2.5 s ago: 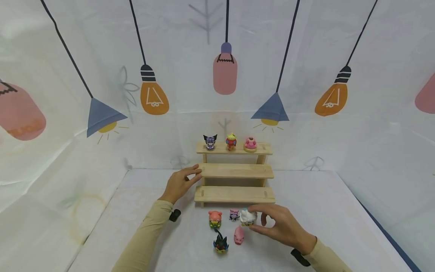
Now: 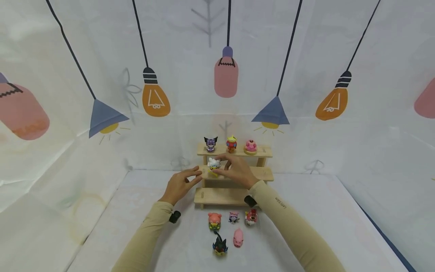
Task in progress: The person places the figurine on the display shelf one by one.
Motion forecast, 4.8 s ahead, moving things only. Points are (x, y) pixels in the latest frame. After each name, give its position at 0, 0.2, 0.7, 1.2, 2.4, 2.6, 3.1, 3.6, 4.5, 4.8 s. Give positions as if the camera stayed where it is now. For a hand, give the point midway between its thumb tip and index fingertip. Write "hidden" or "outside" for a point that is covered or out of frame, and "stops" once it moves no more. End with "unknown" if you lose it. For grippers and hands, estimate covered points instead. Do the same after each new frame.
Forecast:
right hand: (214, 167) (214, 167) (212, 167) (213, 166) (233, 176) (237, 186) (248, 203) (261, 213) (256, 220) (255, 219)

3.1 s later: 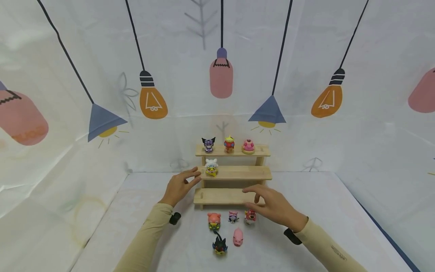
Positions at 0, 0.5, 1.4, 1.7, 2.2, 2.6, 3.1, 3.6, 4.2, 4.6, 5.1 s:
red and white bear figurine: (250, 217) (250, 217) (250, 216) (250, 216) (250, 216) (250, 216) (250, 214) (247, 209) (244, 201) (241, 195) (237, 187)
right hand: (245, 201) (259, 212) (255, 218) (254, 218) (253, 217) (253, 218) (252, 216) (250, 211) (247, 203) (243, 196) (239, 187)

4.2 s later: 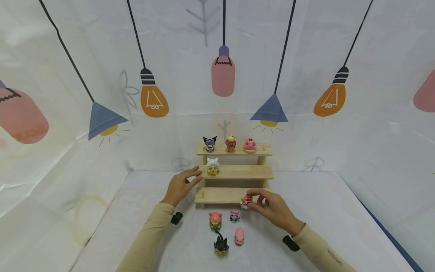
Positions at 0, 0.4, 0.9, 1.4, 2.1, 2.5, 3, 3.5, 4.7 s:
red and white bear figurine: (246, 201) (242, 195) (239, 186) (237, 179) (235, 168) stops
right hand: (249, 202) (244, 195) (241, 187) (239, 180) (238, 167) (237, 165) (237, 163) (237, 161) (254, 184)

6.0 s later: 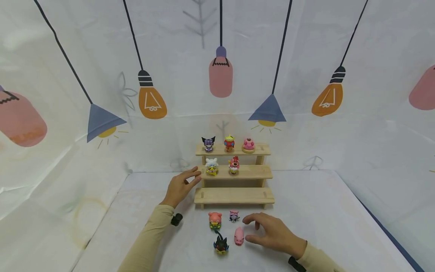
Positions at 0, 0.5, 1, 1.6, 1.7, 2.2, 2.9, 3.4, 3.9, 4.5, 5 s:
pink pig figurine: (239, 236) (239, 237) (239, 236) (240, 236) (241, 236) (243, 232) (248, 218) (252, 208) (256, 193) (254, 176) (252, 170)
right hand: (246, 234) (240, 242) (238, 242) (239, 242) (240, 242) (242, 237) (248, 224) (253, 212) (257, 197) (255, 179) (254, 172)

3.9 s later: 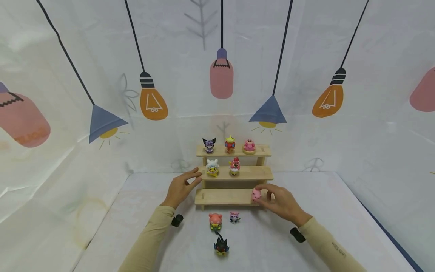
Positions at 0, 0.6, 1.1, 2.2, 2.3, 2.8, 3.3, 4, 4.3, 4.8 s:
pink pig figurine: (256, 194) (254, 177) (253, 171) stops
left hand: (201, 178) (201, 178) (201, 178) (201, 178) (201, 178) (201, 178) (195, 179) (199, 202) stops
right hand: (257, 198) (255, 180) (254, 174) (253, 173) (254, 174) (256, 172) (262, 176) (246, 204) (240, 215) (234, 220)

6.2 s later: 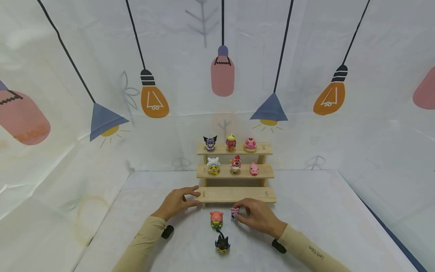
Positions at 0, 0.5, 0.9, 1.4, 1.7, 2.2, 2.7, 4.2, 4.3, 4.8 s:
small purple figurine with pink bow: (235, 212) (233, 206) (227, 200) (218, 194) (216, 192) stops
right hand: (235, 216) (232, 209) (227, 202) (217, 195) (215, 193) (214, 192) (214, 192) (233, 219) (233, 224) (231, 245)

